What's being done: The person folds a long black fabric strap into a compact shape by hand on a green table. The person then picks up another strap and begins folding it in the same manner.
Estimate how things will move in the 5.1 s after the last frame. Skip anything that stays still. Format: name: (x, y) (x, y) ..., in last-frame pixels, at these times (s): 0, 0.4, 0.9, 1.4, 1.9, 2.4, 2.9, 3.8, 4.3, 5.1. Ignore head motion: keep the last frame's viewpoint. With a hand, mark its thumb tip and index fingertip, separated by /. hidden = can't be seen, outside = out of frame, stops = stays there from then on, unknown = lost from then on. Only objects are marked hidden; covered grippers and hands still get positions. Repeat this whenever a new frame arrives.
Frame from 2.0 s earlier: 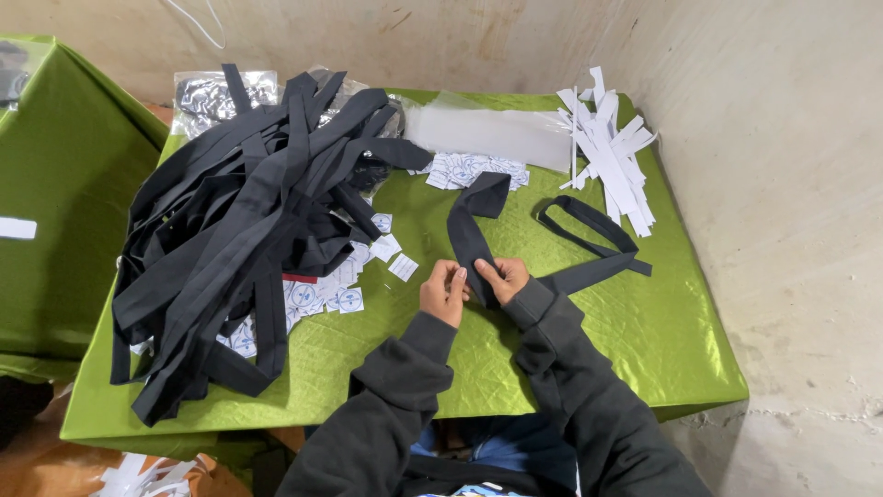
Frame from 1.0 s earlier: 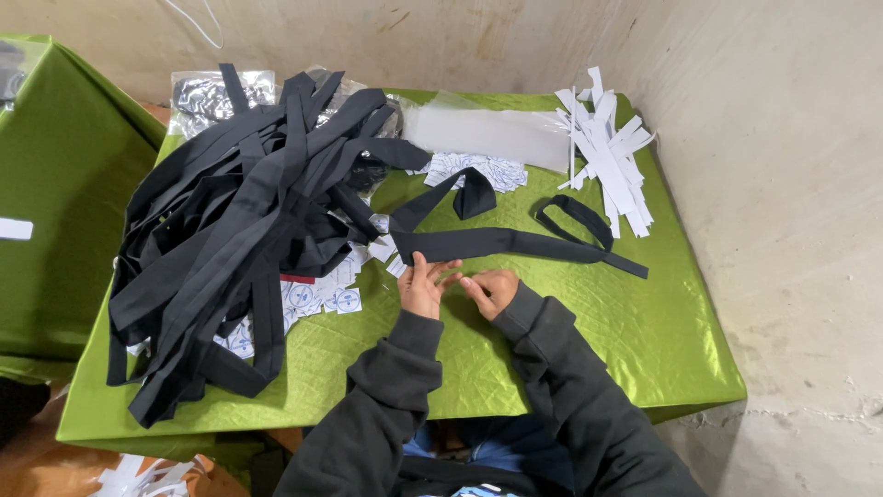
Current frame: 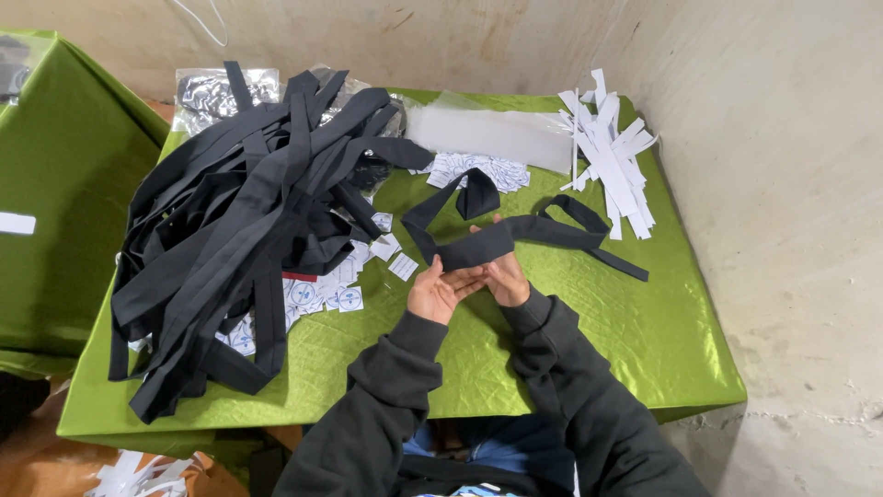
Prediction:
long black fabric strap: (479, 247) (476, 253) (478, 273) (479, 281) (479, 266) (443, 279) (430, 276) (445, 271) (421, 280) (406, 265)
left hand: (435, 255)/(474, 267) (420, 252)/(449, 253) (458, 257)/(471, 263) (483, 273)/(476, 261) (457, 262)/(446, 248) (474, 273)/(468, 257) (475, 281)/(451, 250) (414, 256)/(435, 255) (462, 275)/(463, 280) (453, 272)/(446, 259)
right hand: (489, 263)/(496, 218) (489, 248)/(474, 270) (480, 248)/(488, 259) (475, 257)/(475, 266) (513, 238)/(500, 271) (477, 258)/(472, 255) (513, 246)/(473, 259) (486, 254)/(475, 276) (469, 274)/(484, 230) (488, 259)/(484, 231)

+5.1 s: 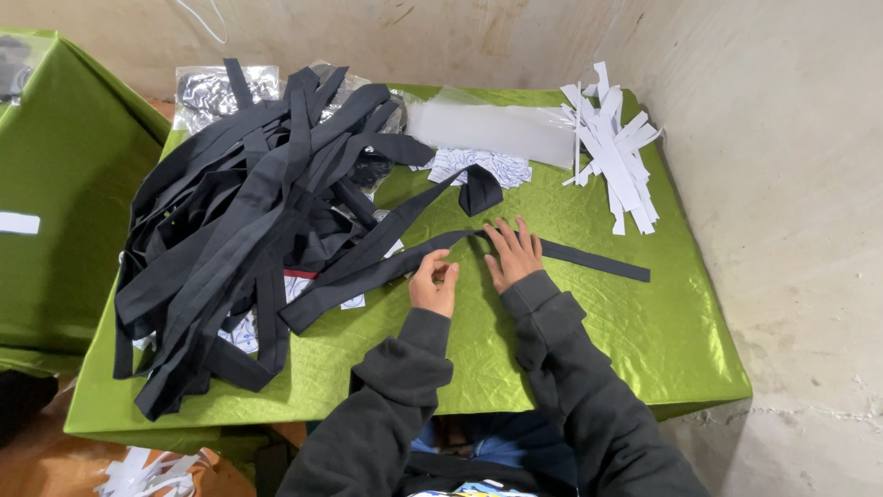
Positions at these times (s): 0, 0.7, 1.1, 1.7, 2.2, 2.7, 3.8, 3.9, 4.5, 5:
left hand: (454, 267)/(447, 254) (452, 259)/(458, 255) (439, 258)/(395, 232) (465, 263)/(463, 253) (450, 258)/(459, 259) (429, 253)/(444, 257) (447, 260)/(441, 253) (436, 256)/(434, 250) (442, 255)/(436, 241) (470, 268)/(464, 252)
right hand: (489, 254)/(485, 226) (466, 283)/(451, 259) (465, 274)/(474, 272) (466, 271)/(476, 273) (464, 275)/(470, 276) (465, 275)/(473, 280) (481, 252)/(485, 270) (477, 256)/(483, 271) (493, 242)/(475, 250) (466, 269)/(469, 267)

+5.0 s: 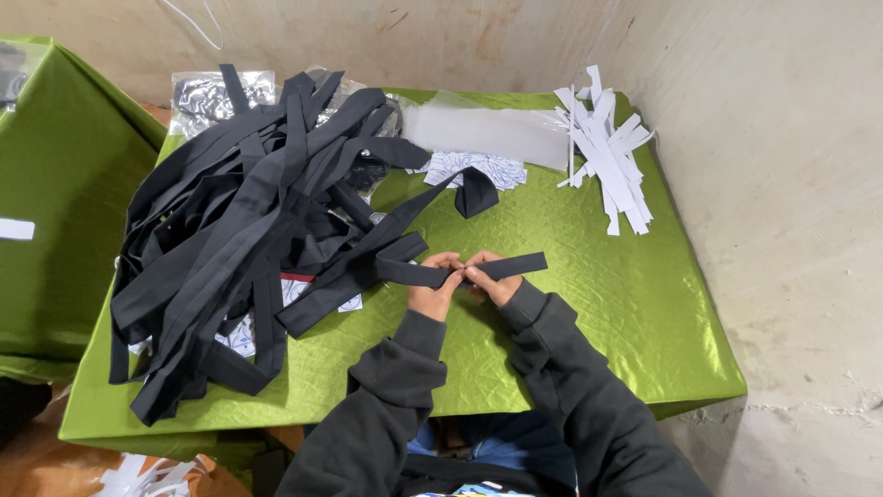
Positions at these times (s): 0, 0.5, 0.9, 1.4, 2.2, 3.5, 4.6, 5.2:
long black fabric strap: (400, 269) (404, 268) (413, 260) (411, 258) (414, 259) (428, 267) (428, 283) (449, 267)
left hand: (466, 271)/(459, 256) (462, 269)/(456, 257) (461, 266)/(453, 253) (439, 260)/(427, 255) (438, 259)/(417, 240) (465, 270)/(456, 253) (463, 269)/(459, 250) (451, 266)/(456, 269)
right hand: (461, 272)/(465, 270) (473, 260)/(473, 274) (462, 269)/(474, 283) (490, 271)/(473, 229) (460, 294)/(455, 245) (470, 263)/(468, 276) (481, 248)/(474, 259) (486, 245)/(482, 277)

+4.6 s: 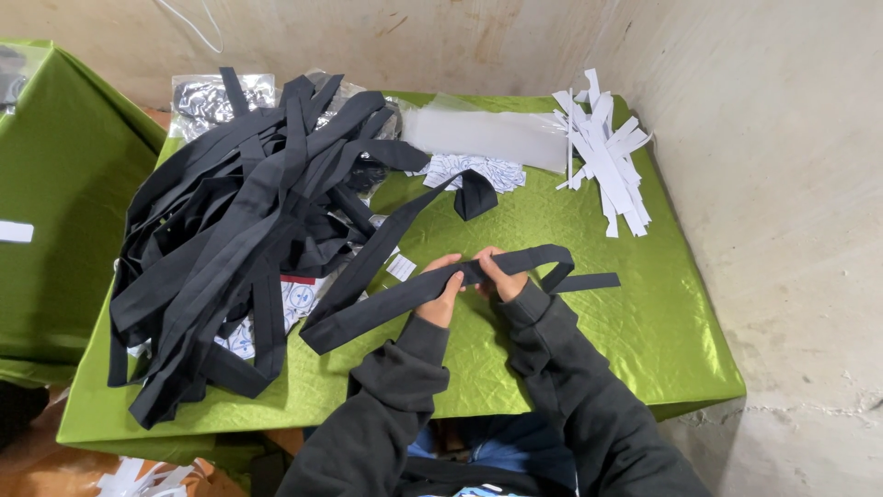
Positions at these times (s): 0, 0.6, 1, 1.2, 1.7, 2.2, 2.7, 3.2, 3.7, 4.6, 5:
long black fabric strap: (428, 286) (448, 269) (457, 263) (465, 263) (464, 265) (472, 272) (477, 270) (469, 272) stops
left hand: (462, 272)/(458, 253) (450, 269)/(456, 271) (448, 269)/(456, 277) (457, 264)/(467, 275) (449, 264)/(445, 254) (457, 265)/(453, 261) (463, 268)/(456, 260) (461, 266)/(464, 281) (449, 264)/(447, 265) (437, 267)/(432, 258) (453, 272)/(445, 269)
right hand: (480, 250)/(473, 262) (485, 247)/(481, 279) (488, 246)/(479, 276) (486, 248)/(480, 279) (481, 251)/(476, 265) (458, 274)/(458, 265) (458, 265)/(453, 279) (466, 256)/(464, 275) (488, 248)/(476, 275) (472, 264)/(478, 260) (481, 253)/(476, 273)

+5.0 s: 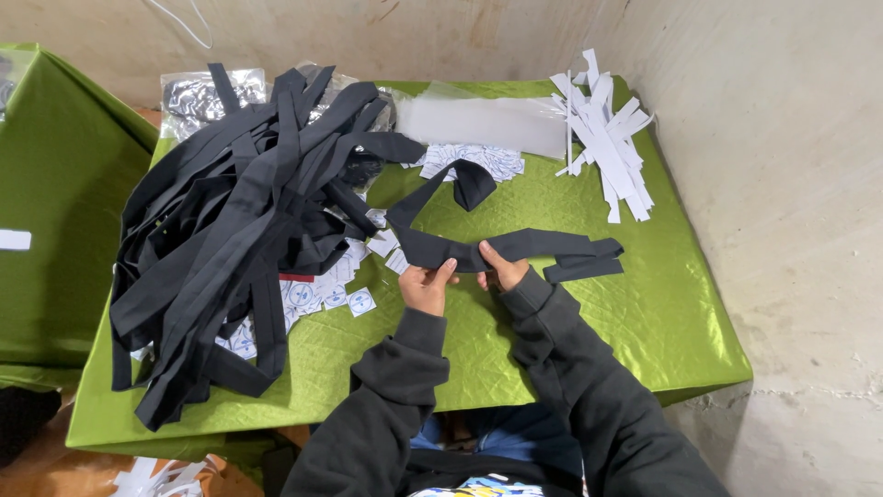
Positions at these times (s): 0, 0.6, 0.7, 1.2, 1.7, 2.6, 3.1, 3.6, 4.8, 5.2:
long black fabric strap: (468, 255) (467, 257) (468, 251) (479, 259) (493, 258) (517, 249) (525, 255) (531, 261) (542, 240) (535, 248)
left hand: (453, 262)/(445, 258) (436, 254)/(436, 250) (438, 260)/(428, 250) (461, 264)/(406, 226) (466, 263)/(452, 244) (446, 259)/(445, 257) (445, 258)/(442, 256) (479, 272)/(461, 257) (470, 272)/(453, 257) (434, 260)/(429, 258)
right hand: (481, 242)/(476, 262) (481, 240)/(478, 254) (490, 234)/(482, 258) (475, 293)/(472, 260) (465, 256)/(466, 262) (490, 233)/(473, 272) (473, 258)/(471, 270) (471, 253)/(469, 268) (505, 225)/(495, 249) (478, 249)/(476, 258)

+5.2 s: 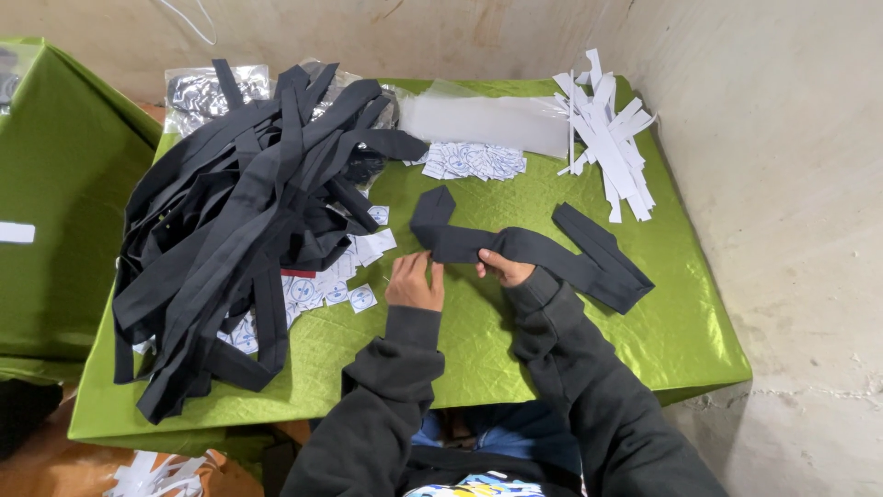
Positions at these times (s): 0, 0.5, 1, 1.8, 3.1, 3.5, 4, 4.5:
long black fabric strap: (535, 248) (536, 254) (531, 257) (531, 262) (544, 244) (540, 228) (551, 232) (498, 209)
left hand: (434, 260)/(429, 258) (447, 257)/(434, 226) (462, 265)/(448, 238) (458, 261)/(440, 241) (455, 266)/(426, 261) (456, 272)/(455, 253) (415, 261)/(409, 241) (465, 222)/(473, 199)
right hand: (479, 249)/(476, 258) (472, 251)/(475, 265) (476, 245)/(471, 253) (452, 274)/(461, 259) (468, 257)/(480, 249) (482, 244)/(490, 238) (601, 197)/(585, 181) (466, 250)/(472, 197)

